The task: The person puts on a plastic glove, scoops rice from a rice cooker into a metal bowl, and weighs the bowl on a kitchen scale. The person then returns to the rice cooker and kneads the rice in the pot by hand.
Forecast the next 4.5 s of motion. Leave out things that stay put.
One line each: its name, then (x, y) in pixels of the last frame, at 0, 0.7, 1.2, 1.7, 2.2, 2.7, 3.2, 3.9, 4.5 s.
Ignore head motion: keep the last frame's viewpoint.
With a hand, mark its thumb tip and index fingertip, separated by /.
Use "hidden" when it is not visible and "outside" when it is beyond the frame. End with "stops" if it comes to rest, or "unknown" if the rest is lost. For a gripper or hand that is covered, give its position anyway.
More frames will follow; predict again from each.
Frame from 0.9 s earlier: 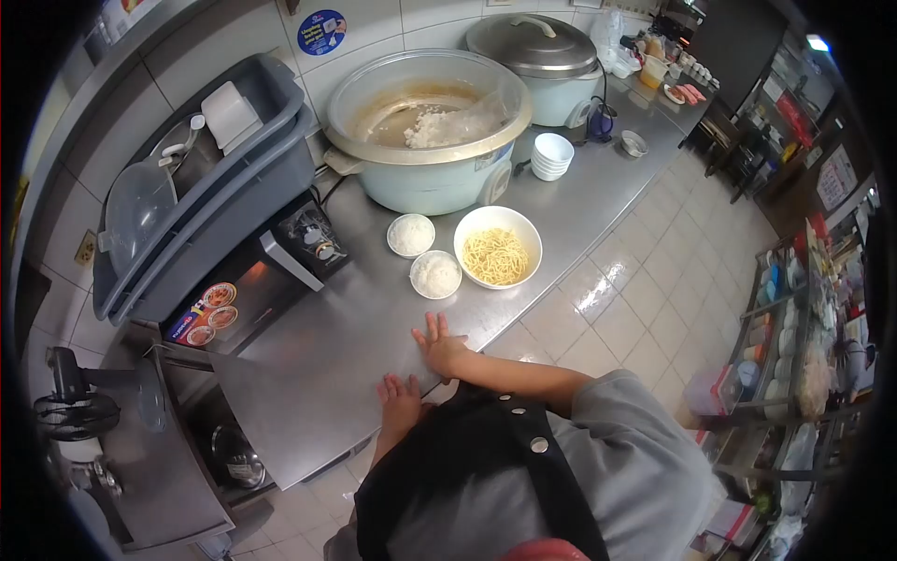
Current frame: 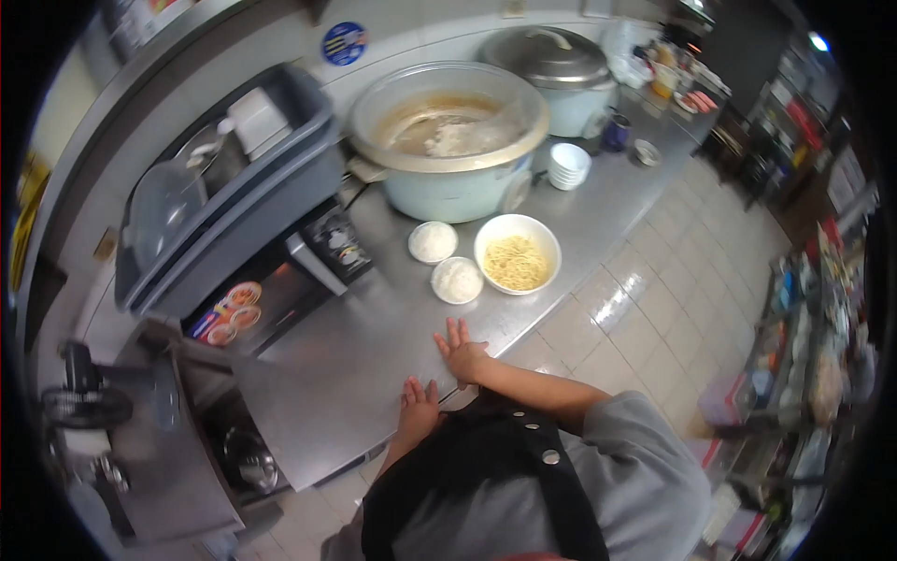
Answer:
left hand: (443, 413)/(430, 378) (446, 413)/(430, 379) (436, 411)/(419, 382) (401, 425)/(370, 413) (407, 426)/(371, 411) (418, 430)/(376, 405) (416, 432)/(374, 406) stops
right hand: (464, 384)/(437, 331) (447, 364)/(440, 335) (439, 367)/(444, 340) (447, 376)/(437, 354) (451, 375)/(445, 360) (438, 358)/(438, 344) (444, 365)/(436, 347) (441, 363)/(435, 347) (449, 361)/(435, 347)

